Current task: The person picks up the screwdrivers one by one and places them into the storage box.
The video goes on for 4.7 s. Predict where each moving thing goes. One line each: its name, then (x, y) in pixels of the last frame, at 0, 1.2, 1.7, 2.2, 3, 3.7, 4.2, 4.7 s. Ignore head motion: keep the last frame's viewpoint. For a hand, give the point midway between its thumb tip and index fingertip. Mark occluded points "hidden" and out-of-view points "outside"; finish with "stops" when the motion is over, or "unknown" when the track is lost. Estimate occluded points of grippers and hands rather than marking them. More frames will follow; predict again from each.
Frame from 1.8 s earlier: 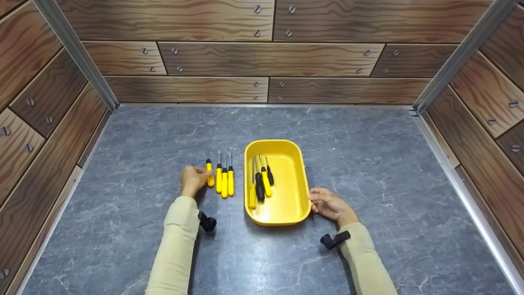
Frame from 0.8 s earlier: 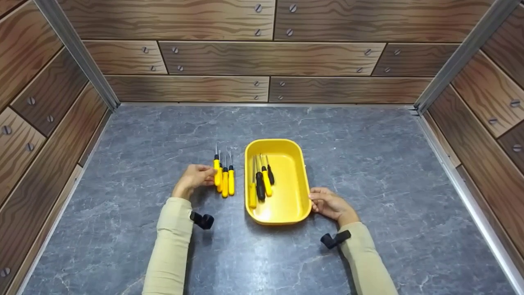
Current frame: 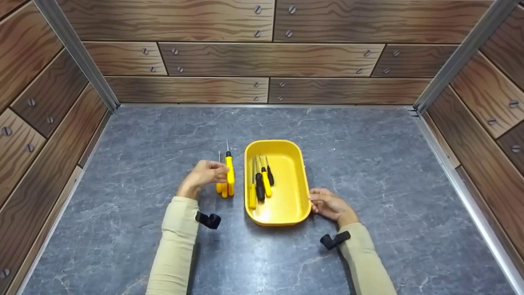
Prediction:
yellow-handled screwdriver with black collar: (229, 163) (257, 166) (266, 166) (271, 166) (280, 165) (287, 172) (289, 174) (290, 177)
left hand: (238, 173) (265, 176) (274, 178) (279, 178) (287, 176) (293, 183) stops

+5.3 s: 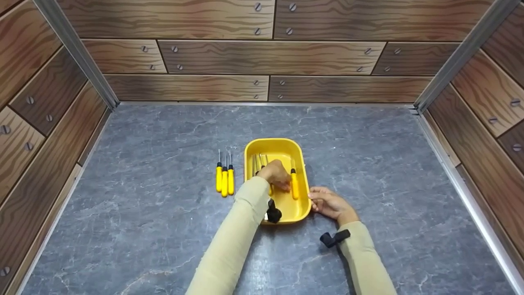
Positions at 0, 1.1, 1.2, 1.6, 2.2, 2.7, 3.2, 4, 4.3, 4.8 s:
left hand: (295, 186) (297, 177) (296, 175) (294, 172) (284, 166) (272, 164) (263, 164) (252, 164) (246, 166) (241, 172)

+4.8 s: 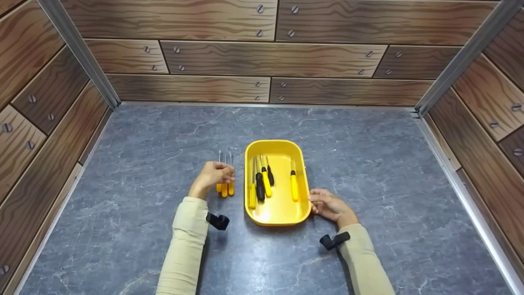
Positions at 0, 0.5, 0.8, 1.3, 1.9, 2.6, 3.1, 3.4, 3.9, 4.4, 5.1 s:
left hand: (242, 173) (235, 178) (233, 178) (227, 181) (227, 182) (227, 182) (226, 181) (225, 181) (226, 179) (226, 177) (231, 175)

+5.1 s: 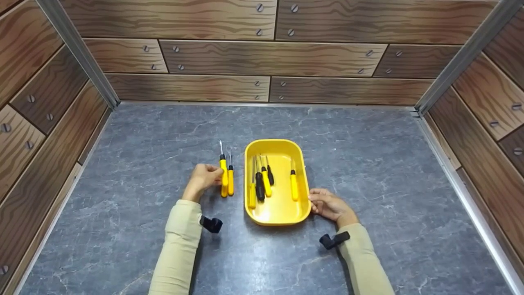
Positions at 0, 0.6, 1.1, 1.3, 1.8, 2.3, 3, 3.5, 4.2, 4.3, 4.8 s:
yellow-handled screwdriver with black collar: (223, 165) (230, 163) (233, 163) (235, 163) (240, 162) (247, 162) (252, 161) (255, 160) (262, 161) (263, 161) (268, 162)
left hand: (231, 175) (238, 174) (240, 173) (243, 173) (247, 172) (254, 173) (260, 172) (263, 172) (270, 172) (270, 172) (274, 173)

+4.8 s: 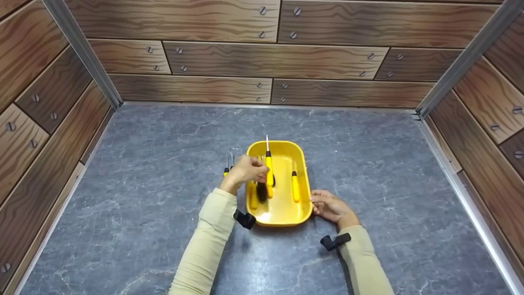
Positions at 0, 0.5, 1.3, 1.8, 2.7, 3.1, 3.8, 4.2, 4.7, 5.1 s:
yellow-handled screwdriver with black collar: (269, 163) (273, 163) (279, 164) (282, 166) (285, 170) (287, 172) (289, 178) stops
left hand: (276, 174) (280, 175) (286, 175) (288, 176) (290, 182) (290, 182) (294, 186) (293, 185) (294, 183) (293, 181)

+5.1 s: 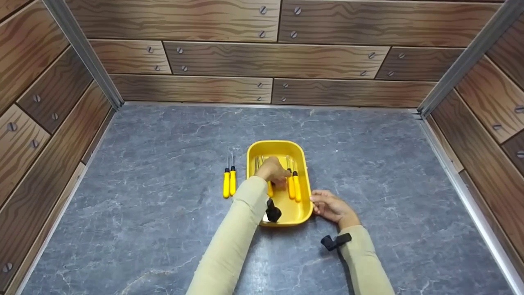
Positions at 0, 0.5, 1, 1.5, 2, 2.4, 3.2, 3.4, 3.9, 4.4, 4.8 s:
left hand: (294, 180) (293, 178) (290, 173) (288, 173) (281, 172) (271, 170) (253, 170) (251, 172) (246, 173) (241, 174) (236, 177)

